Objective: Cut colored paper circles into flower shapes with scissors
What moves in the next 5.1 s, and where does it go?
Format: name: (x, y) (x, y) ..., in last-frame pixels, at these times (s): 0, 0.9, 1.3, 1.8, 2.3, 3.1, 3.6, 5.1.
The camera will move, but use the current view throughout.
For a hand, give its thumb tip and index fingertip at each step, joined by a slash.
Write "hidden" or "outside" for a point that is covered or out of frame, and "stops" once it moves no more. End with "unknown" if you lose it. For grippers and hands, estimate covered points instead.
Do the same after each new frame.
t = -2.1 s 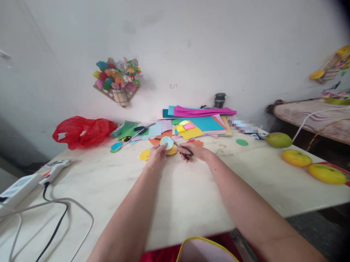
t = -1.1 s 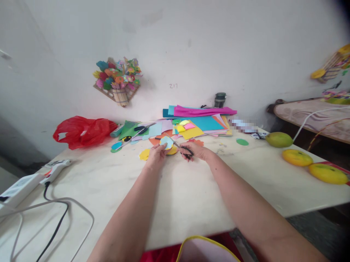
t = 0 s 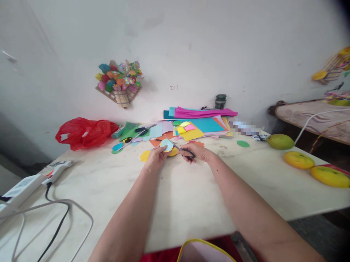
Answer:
right hand: (178, 153)/(182, 156) (178, 153)/(183, 156) (178, 153)/(183, 156) (177, 152)/(182, 156) (178, 151)/(182, 156) (178, 147)/(177, 152) (177, 146)/(177, 151) (174, 145)/(175, 152)

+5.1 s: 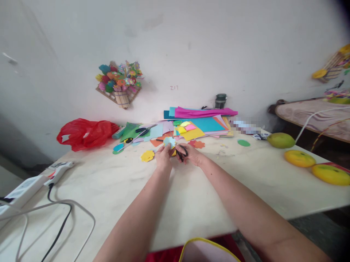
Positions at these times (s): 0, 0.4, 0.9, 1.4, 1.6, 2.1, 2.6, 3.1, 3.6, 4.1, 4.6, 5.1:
black-handled scissors: (179, 150) (178, 150) (187, 145) (188, 140) (186, 144) (178, 151) stops
left hand: (172, 144)/(169, 146) (171, 144)/(169, 146) (169, 143)/(168, 142) (171, 146)/(171, 145) (168, 144)/(168, 143) (166, 142)/(164, 142) stops
right hand: (175, 145)/(176, 152) (174, 146)/(175, 152) (184, 148)/(185, 150) (184, 145)/(185, 143) (183, 146)/(184, 148) (173, 153)/(176, 155) (171, 150)/(175, 154) (170, 150)/(174, 154) stops

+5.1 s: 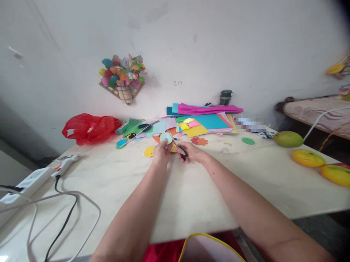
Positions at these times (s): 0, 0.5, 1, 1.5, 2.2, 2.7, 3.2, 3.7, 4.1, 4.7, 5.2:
light blue paper circle: (166, 138) (166, 138) (167, 139) (167, 139) (166, 138) (177, 144) (181, 149) (178, 144) (169, 140) (166, 138) (167, 138)
black-handled scissors: (179, 148) (179, 148) (180, 148) (180, 148) (193, 144) (190, 134) (187, 139) (187, 135) (187, 136) (181, 147) (180, 146)
left hand: (167, 140)/(166, 138) (167, 140)/(166, 138) (167, 140)/(166, 138) (167, 141)/(168, 137) (166, 140)/(166, 138) (177, 145)/(178, 143) (181, 149)/(182, 147) (178, 145)/(178, 143) (170, 140)/(170, 138) (166, 140)/(165, 137) (167, 140)/(167, 137)
right hand: (172, 148)/(177, 151) (172, 149)/(177, 151) (172, 149)/(177, 152) (172, 148)/(177, 152) (189, 147)/(193, 150) (185, 142)/(186, 137) (182, 145)/(182, 137) (181, 141)/(183, 136) (180, 138)/(184, 137) (175, 146)/(180, 150) (174, 146)/(178, 151)

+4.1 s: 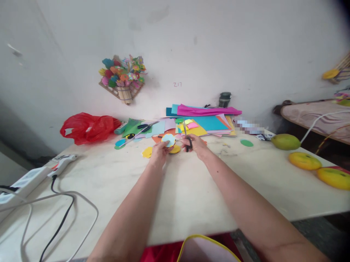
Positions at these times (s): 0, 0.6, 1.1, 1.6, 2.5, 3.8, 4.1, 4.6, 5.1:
black-handled scissors: (186, 138) (179, 148) (179, 147) (180, 147) (180, 148) (179, 148) (179, 148) (179, 147) (192, 144)
right hand: (180, 139)/(183, 138) (174, 147)/(179, 151) (173, 147)/(177, 152) (173, 148)/(178, 151) (173, 147)/(178, 151) (173, 149)/(178, 152) (172, 150)/(178, 152) (174, 148)/(178, 152) (189, 149)/(193, 152)

